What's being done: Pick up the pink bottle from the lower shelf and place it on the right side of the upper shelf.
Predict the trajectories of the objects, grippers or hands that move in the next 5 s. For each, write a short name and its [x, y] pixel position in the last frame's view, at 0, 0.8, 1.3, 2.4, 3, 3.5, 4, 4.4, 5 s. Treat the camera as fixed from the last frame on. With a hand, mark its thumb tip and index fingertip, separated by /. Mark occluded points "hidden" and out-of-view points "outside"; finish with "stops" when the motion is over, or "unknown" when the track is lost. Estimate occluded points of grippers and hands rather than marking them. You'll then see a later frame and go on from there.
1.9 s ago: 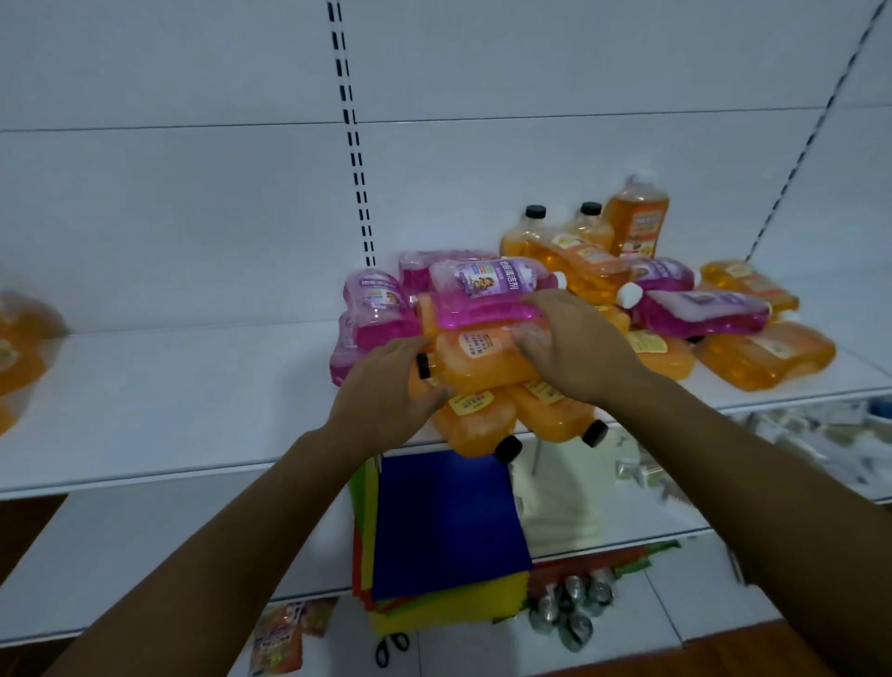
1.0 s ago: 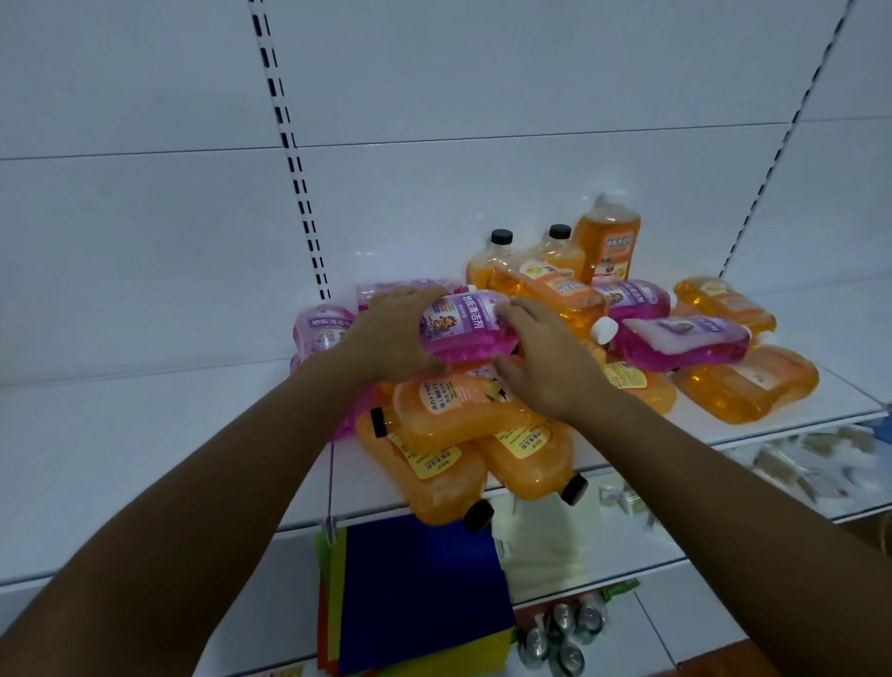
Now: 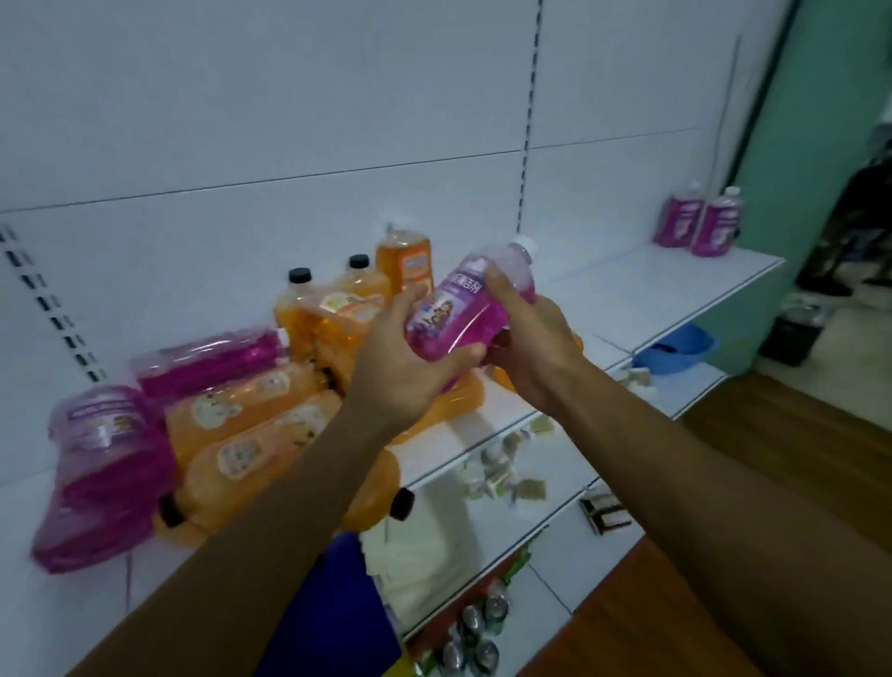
pink bottle with white cap: [467, 304] [715, 292] [719, 257] [762, 231] hidden hidden hidden [754, 235] [754, 235]
pink bottle with white cap: [491, 338] [491, 338] [491, 338] [491, 338] [491, 338] [502, 332] [510, 304] [598, 245] [737, 237]
left hand: [480, 344]/[438, 291] [727, 301]/[713, 286] [728, 259]/[709, 253] [735, 251]/[710, 242] [615, 278]/[586, 267] [528, 337]/[475, 307] [504, 336]/[467, 294] [593, 266]/[561, 255] [733, 263]/[712, 251]
right hand: [488, 267]/[469, 289] [744, 261]/[748, 255] [734, 232]/[743, 218] [762, 211]/[779, 186] [595, 240]/[581, 223] [536, 315]/[508, 302] [546, 310]/[515, 280] [618, 231]/[601, 208] [741, 229]/[741, 211]

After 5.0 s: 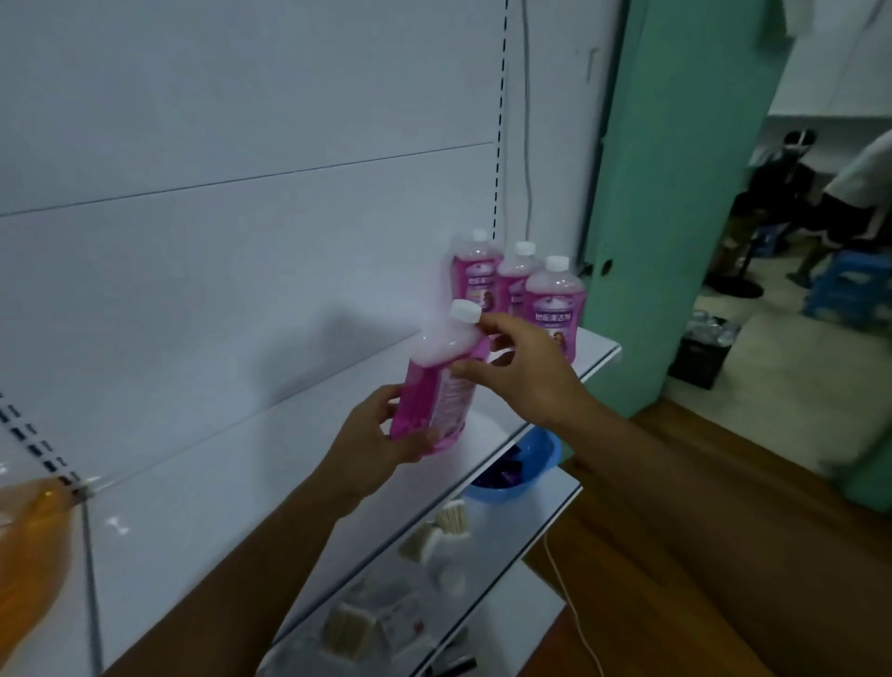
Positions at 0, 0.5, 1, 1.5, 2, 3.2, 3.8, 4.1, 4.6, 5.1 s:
pink bottle with white cap: [439, 384] [455, 319] [455, 304] [452, 291] stops
pink bottle with white cap: outside outside outside outside outside outside outside outside [352, 416] [461, 337]
left hand: [443, 431]/[426, 391] [455, 351]/[450, 333] [454, 335]/[445, 325] [412, 371]/[384, 340] [126, 547]/[88, 494] outside outside outside [346, 443]/[336, 415] [455, 375]/[437, 355]
right hand: [452, 363]/[466, 315] [476, 302]/[474, 268] [482, 291]/[470, 267] [406, 319]/[412, 281] [68, 512]/[95, 444] outside outside outside [378, 377]/[389, 310] [470, 319]/[471, 264]

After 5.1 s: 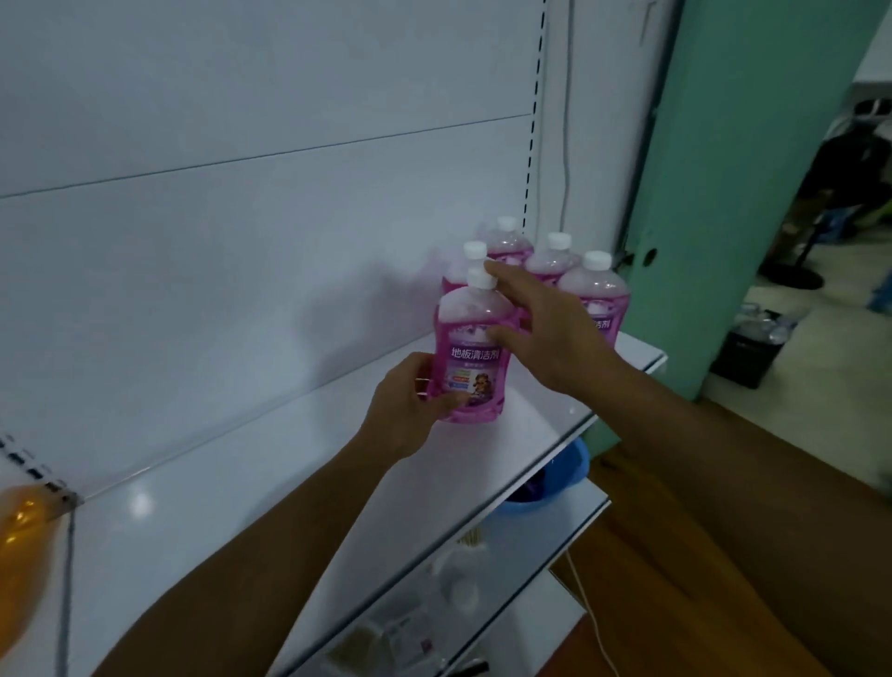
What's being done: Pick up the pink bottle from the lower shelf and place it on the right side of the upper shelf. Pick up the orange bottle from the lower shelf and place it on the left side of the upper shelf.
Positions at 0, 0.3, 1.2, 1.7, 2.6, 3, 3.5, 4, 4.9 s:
pink bottle with white cap: [472, 352] [488, 333] [519, 325] stops
left hand: [467, 388]/[449, 362] [484, 371]/[470, 346] [387, 423]/[354, 381] outside outside outside unknown
right hand: [485, 327]/[490, 261] [502, 306]/[497, 254] [335, 365]/[342, 306] outside outside outside unknown

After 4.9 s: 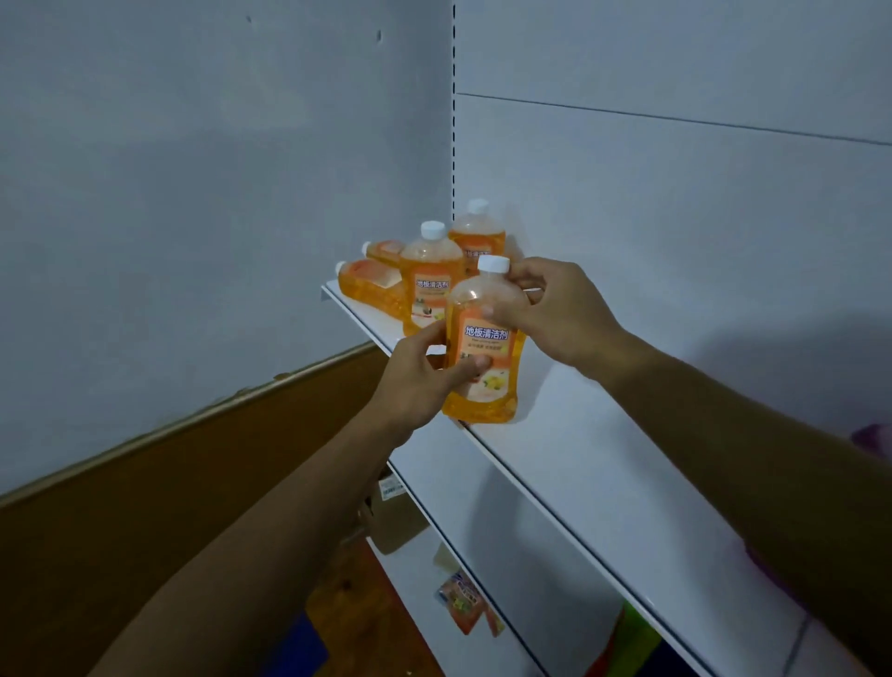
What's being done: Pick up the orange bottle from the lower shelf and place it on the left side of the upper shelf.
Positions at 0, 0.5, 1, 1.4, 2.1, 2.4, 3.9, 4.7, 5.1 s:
orange bottle with white cap: [484, 345] [464, 305] [477, 302] [466, 302] stops
left hand: [487, 349]/[479, 324] [460, 310]/[450, 286] [470, 330]/[448, 299] [545, 394]/[539, 384] unknown
right hand: [480, 302]/[494, 267] [453, 276]/[469, 242] [473, 284]/[495, 244] [567, 317]/[587, 293] unknown

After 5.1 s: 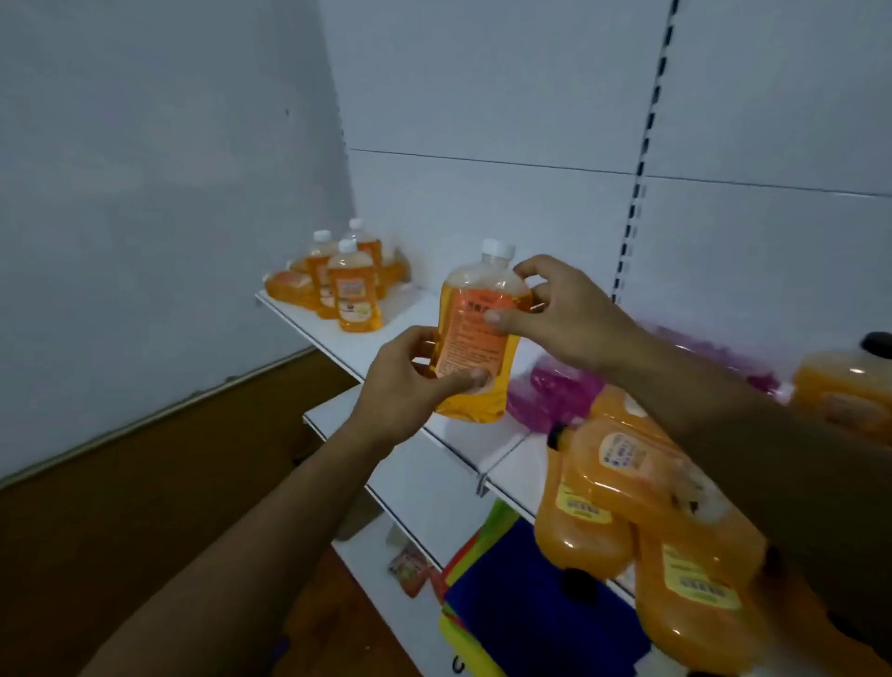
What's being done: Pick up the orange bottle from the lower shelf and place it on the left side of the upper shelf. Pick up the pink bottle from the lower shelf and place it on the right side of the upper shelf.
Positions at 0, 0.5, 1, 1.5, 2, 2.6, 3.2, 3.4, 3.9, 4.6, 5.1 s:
orange bottle with white cap: [478, 336] [399, 310] [428, 295] [431, 286] stops
pink bottle with white cap: [569, 380] [569, 380] [569, 380] [569, 380] [569, 380] [575, 351] [543, 332] [555, 308] [859, 373] hidden hidden
left hand: [487, 364]/[458, 338] [398, 326]/[386, 309] [414, 303]/[415, 282] [416, 315]/[412, 288] [533, 350]/[531, 312] [588, 391]/[597, 339] [540, 339]/[541, 313] [545, 330]/[548, 285] [806, 451]/[837, 333] unknown
right hand: [482, 310]/[503, 277] [387, 291]/[400, 262] [414, 280]/[429, 258] [424, 275]/[448, 251] [548, 297]/[577, 270] [631, 363]/[648, 338] [582, 332]/[595, 327] [596, 283]/[616, 300] outside unknown

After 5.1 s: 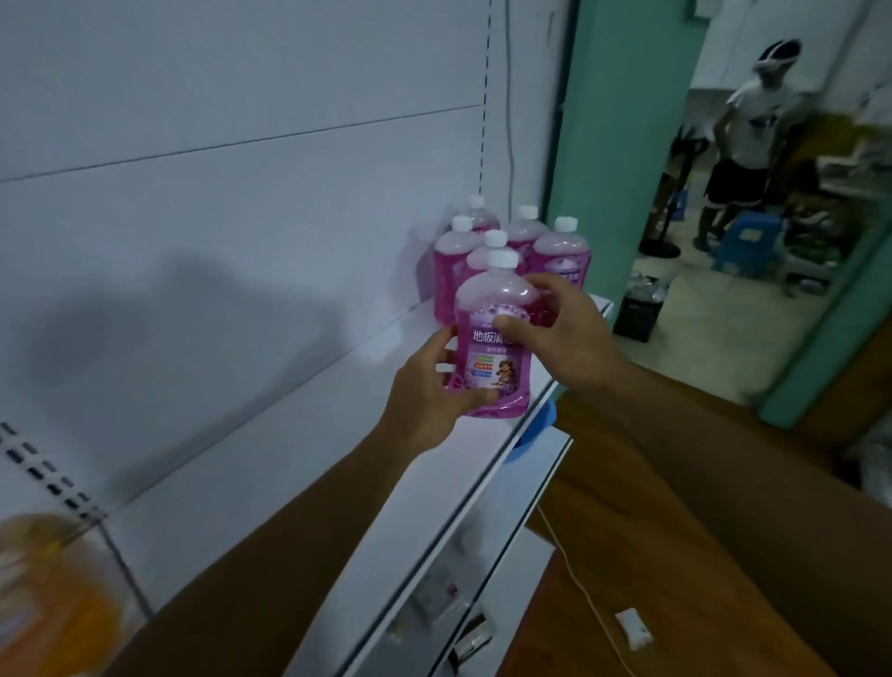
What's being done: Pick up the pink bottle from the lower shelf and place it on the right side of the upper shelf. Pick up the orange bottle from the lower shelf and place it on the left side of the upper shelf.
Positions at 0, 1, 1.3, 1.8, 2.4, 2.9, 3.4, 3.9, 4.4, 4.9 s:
pink bottle with white cap: [495, 339] [571, 297] [571, 297] hidden hidden hidden hidden hidden hidden hidden
orange bottle with white cap: [50, 582] [50, 582] [50, 582] [50, 582] [42, 586] outside hidden hidden hidden hidden
left hand: [500, 384]/[471, 327] [502, 358]/[461, 339] [387, 415]/[331, 398] [94, 662]/outside [123, 633]/[10, 573] outside unknown
right hand: [492, 317]/[513, 280] [504, 278]/[512, 222] [360, 349]/[347, 291] [87, 543]/[44, 510] [85, 567]/[36, 558] [16, 676]/outside unknown

